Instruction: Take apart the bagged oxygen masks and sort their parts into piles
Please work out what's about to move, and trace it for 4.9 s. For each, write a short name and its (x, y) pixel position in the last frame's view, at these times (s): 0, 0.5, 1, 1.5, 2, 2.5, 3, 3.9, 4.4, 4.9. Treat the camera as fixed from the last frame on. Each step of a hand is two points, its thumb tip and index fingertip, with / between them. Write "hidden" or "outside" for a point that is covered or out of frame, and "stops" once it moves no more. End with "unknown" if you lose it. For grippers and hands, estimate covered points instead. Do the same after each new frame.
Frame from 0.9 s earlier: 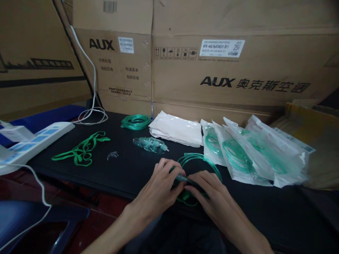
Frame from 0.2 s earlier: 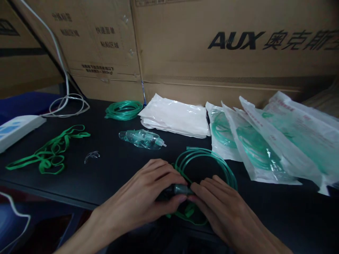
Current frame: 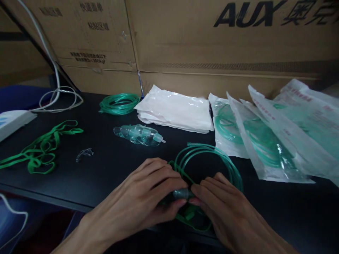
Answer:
clear green oxygen mask: (172, 195) (155, 188) (154, 187) (155, 186) (163, 182) (166, 179) (169, 176) (156, 179) (163, 181) (160, 178)
coiled green tubing: (208, 171) (205, 170) (208, 177) (220, 187) (196, 96) (96, 56) (109, 99) (115, 98) stops
green elastic strap: (191, 215) (191, 215) (191, 215) (191, 215) (191, 215) (191, 215) (191, 215) (185, 204) (192, 214) (198, 214)
left hand: (180, 195)/(188, 189) (168, 187)/(177, 183) (162, 183)/(171, 181) (161, 183)/(172, 182) (177, 192)/(181, 176) (180, 198)/(178, 169) (181, 197)/(179, 167) (164, 181)/(170, 163) (158, 189)/(172, 171) (172, 191)/(176, 167)
right hand: (196, 199)/(197, 213) (205, 192)/(203, 206) (227, 229)/(209, 195) (242, 220)/(213, 207) (236, 77)/(252, 111) (103, 58)/(112, 62) (114, 107)/(116, 101) unknown

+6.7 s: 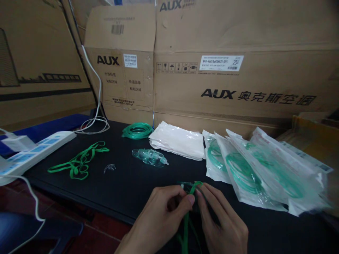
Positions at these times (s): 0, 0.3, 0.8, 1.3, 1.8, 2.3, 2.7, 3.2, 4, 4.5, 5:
clear green oxygen mask: (189, 190) (190, 190) (199, 189) (196, 188) (204, 188) (208, 193) (207, 194) (207, 195) (216, 190) (210, 193) (203, 193)
green elastic strap: (188, 215) (191, 209) (198, 203) (191, 221) (188, 218) (183, 220) (183, 223) (184, 222) (99, 167) (77, 163) (87, 160)
metal nose clip: (182, 186) (185, 186) (194, 184) (195, 182) (195, 181) (199, 185) (200, 186) (199, 187) hidden hidden hidden
left hand: (194, 197)/(190, 215) (195, 195)/(192, 216) (197, 207)/(191, 229) (201, 189)/(192, 204) (194, 193)/(189, 206) (198, 199)/(196, 209) (197, 199)/(198, 212) (198, 200)/(196, 215) (118, 137)/(109, 155) (91, 147)/(84, 147) (107, 152)/(109, 145)
right hand: (203, 201)/(190, 193) (205, 201)/(194, 190) (212, 190)/(207, 179) (203, 196)/(197, 184) (213, 188)/(209, 180) (202, 200)/(213, 185) (202, 200)/(207, 180) (201, 201)/(204, 182) (207, 202)/(218, 182) (201, 204)/(210, 180) (197, 204)/(204, 178)

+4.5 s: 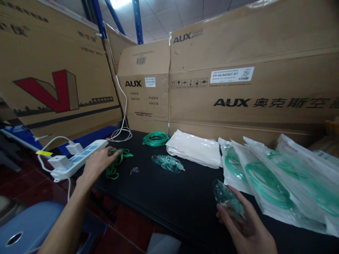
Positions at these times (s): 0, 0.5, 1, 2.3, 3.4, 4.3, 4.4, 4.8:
clear green oxygen mask: (228, 200) (220, 197) (214, 191) (220, 206) (223, 205) (222, 215) (223, 216) (218, 217)
green elastic strap: (113, 164) (125, 160) stops
metal nose clip: hidden hidden (207, 192) (213, 201) (216, 195) (213, 206) (212, 205) (205, 205)
left hand: (121, 151)/(116, 152) (136, 155)/(136, 150) (209, 182)/(213, 194) (210, 204)/(214, 198) (216, 200)/(216, 207) (215, 219)/(218, 202) (213, 217)/(217, 200) (207, 214)/(214, 200)
right hand: (218, 208)/(228, 188) (214, 206)/(221, 184) (219, 212)/(223, 185) (216, 205)/(214, 199) (220, 205)/(214, 194) (219, 206)/(216, 196) (218, 208)/(216, 198) (214, 224)/(209, 201)

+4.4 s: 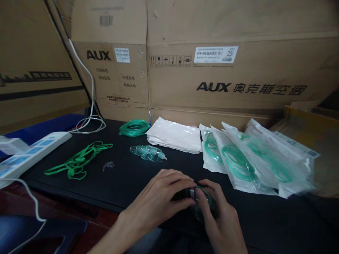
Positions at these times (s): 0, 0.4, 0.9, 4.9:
clear green oxygen mask: (202, 201) (198, 203) (197, 206) hidden
metal nose clip: (193, 193) (186, 194) (185, 198) (107, 164)
left hand: (193, 204)/(197, 187) (188, 203)/(195, 188) (185, 209)/(195, 193) (105, 165)/(109, 160)
right hand: (198, 194)/(196, 184) (194, 209)/(190, 188) (194, 207)/(189, 192) unknown

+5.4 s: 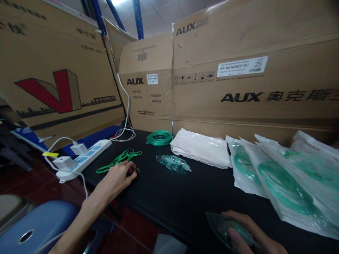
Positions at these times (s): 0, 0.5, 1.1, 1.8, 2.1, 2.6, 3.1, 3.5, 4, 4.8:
clear green oxygen mask: hidden (224, 217) (181, 165) (180, 164) stops
white and clear packaging bag: (315, 155) (315, 155) (315, 155) (315, 155) (315, 155) outside outside (248, 122) (215, 126) (233, 132)
oxygen mask with coiled tubing and strap: hidden hidden hidden hidden hidden hidden outside (284, 134) (216, 122) (235, 131)
left hand: (135, 171)/(136, 171) (141, 167)/(141, 163) (173, 164)/(178, 157) (172, 164)/(175, 153) (181, 165)/(183, 160) (300, 228)/(270, 185) (327, 244)/(279, 179) (268, 121)/(267, 125) (213, 126)/(213, 125) (231, 140)/(227, 135)

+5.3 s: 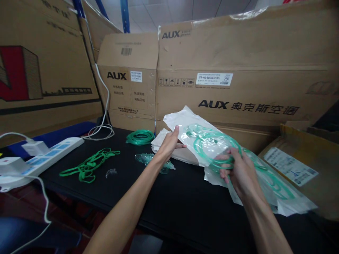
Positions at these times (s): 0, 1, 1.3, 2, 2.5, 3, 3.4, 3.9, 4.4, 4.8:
white and clear packaging bag: (195, 136) (183, 147) (180, 146) stops
oxygen mask with coiled tubing and strap: (213, 147) (251, 150) (250, 149) (245, 159) (209, 199) (198, 199) (198, 205) (198, 210) (197, 215) (198, 217)
left hand: (180, 124)/(186, 134) (180, 139)/(176, 139) (195, 153)/(189, 143) (187, 137)/(185, 133) (195, 196)/(191, 185) (184, 189)/(183, 180) (185, 192)/(188, 180) (192, 190)/(193, 193) (187, 194)/(188, 193) (185, 198)/(188, 195)
right hand: (227, 146)/(229, 153) (272, 151)/(272, 158) (273, 151)/(271, 158) (277, 157)/(271, 165) (229, 186)/(225, 196) (223, 197)/(223, 182) (204, 187)/(196, 187) (196, 192)/(189, 188) (192, 194)/(186, 194) (194, 193)/(192, 202)

